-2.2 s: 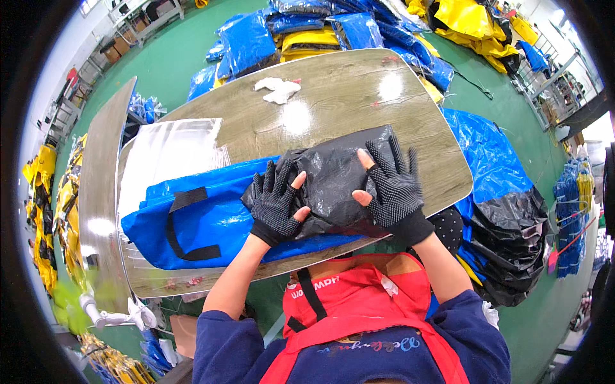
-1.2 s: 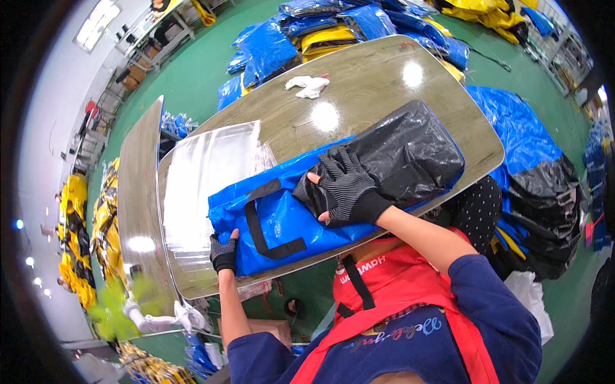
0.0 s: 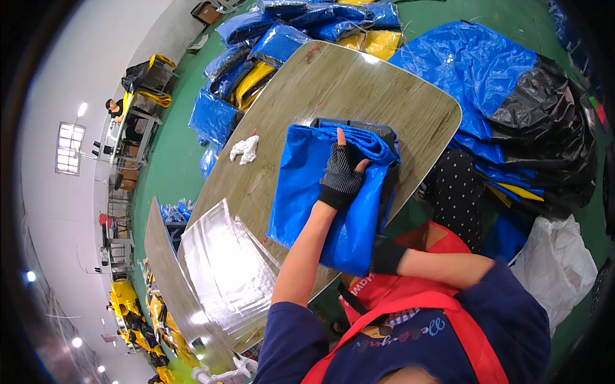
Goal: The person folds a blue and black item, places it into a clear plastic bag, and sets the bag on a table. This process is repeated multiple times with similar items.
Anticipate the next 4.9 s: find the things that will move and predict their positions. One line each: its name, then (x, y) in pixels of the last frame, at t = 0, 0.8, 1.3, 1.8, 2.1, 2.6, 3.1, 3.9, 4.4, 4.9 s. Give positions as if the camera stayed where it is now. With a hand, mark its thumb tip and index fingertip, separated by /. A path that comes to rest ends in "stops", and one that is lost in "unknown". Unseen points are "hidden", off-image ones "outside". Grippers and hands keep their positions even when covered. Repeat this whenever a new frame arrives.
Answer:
blue and black tarp bag: (332, 195) (360, 219) (339, 173) (363, 153) (359, 153) (361, 150) (382, 139) (349, 276) (348, 267) (347, 266)
clear plastic bag: (226, 264) (226, 264) (226, 264) (226, 264) (216, 264) (238, 277) (255, 252) (255, 220) (267, 191) (282, 184)
left hand: (364, 161)/(335, 128) (364, 180)/(357, 148) (346, 205)/(300, 204) (273, 139)/(260, 134) (221, 229)/(210, 223) (276, 255)/(257, 244) (276, 230)/(274, 216) (314, 245)/(310, 224) (310, 254)/(282, 239) (317, 257)/(289, 240)
right hand: (347, 265)/(335, 250) (404, 210)/(389, 199) (382, 164)/(379, 149) (418, 166)/(419, 146) (413, 161)/(410, 150) (416, 156)/(414, 143) (457, 160)/(445, 154) (313, 182)/(322, 176) (344, 183)/(349, 186) (377, 211)/(384, 210)

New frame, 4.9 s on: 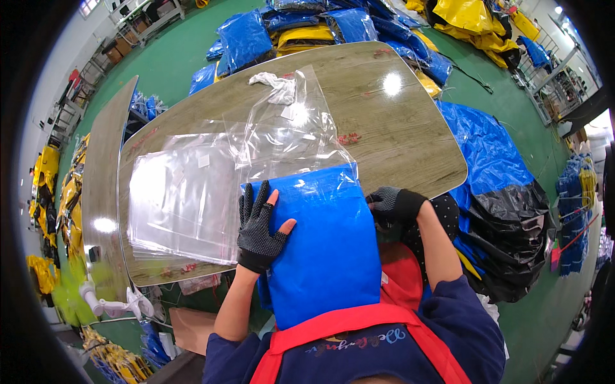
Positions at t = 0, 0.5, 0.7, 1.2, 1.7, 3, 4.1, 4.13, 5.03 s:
blue and black tarp bag: (319, 245) (312, 244) (316, 244) (322, 244) (331, 243) (351, 247) (360, 249) (355, 248) (353, 246)
clear plastic bag: (293, 134) (287, 138) (294, 139) (310, 151) (313, 151) (348, 173) (362, 203) (354, 204) (359, 200)
left hand: (293, 221)/(274, 190) (245, 206)/(246, 198) (256, 228)/(246, 207) (275, 229)/(263, 211) (302, 264)/(300, 258) (323, 264)/(318, 251) (334, 272)/(327, 239) (333, 286)/(328, 247) (358, 244)/(348, 204)
right hand: (366, 208)/(367, 211) (358, 191)/(348, 194) (376, 208)/(366, 200) (392, 206)/(382, 203) (373, 234)/(370, 235) (403, 206)/(395, 199) (404, 213)/(393, 210) (402, 229)/(391, 222) (352, 243)/(363, 207)

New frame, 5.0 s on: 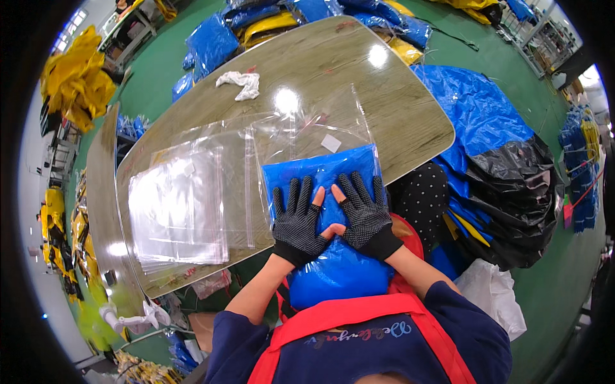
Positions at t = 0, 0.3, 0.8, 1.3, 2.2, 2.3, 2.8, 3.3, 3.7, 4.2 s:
blue and black tarp bag: (332, 226) (330, 220) (329, 221) (324, 217) (320, 117) (381, 97) (430, 158) (422, 148) (451, 364) (340, 219)
clear plastic bag: (325, 178) (322, 177) (323, 201) (318, 204) (313, 110) (377, 94) (427, 157) (417, 145) (465, 356) (338, 211)
left hand: (337, 223)/(320, 183) (325, 219)/(305, 182) (281, 223)/(283, 210) (303, 277)/(297, 242) (446, 239)/(456, 166) (373, 181)/(319, 120) (381, 282)/(384, 229) (331, 174)/(282, 98) unknown
right hand: (330, 223)/(336, 183) (355, 156)/(369, 142) (368, 165)/(365, 155) (380, 266)/(386, 223) (432, 179)/(431, 161) (459, 163)/(466, 151) (530, 155)/(528, 131) (521, 130)/(499, 106) unknown

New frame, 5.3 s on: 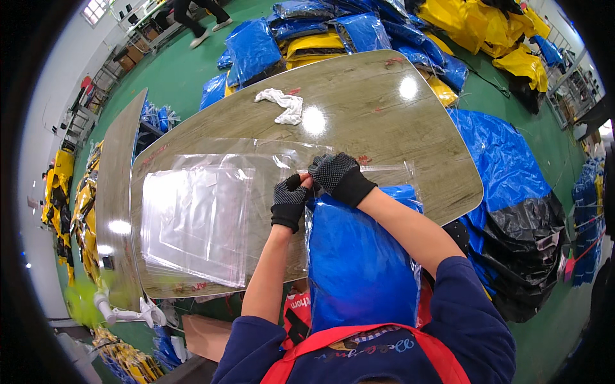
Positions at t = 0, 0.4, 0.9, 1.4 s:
left hand: (308, 177)/(311, 176) (308, 172)/(314, 173) (310, 172)/(313, 170) (295, 167)/(302, 168)
right hand: (316, 175)/(318, 172) (400, 84)/(397, 86) (316, 166)/(318, 162) (473, 99)/(470, 99)

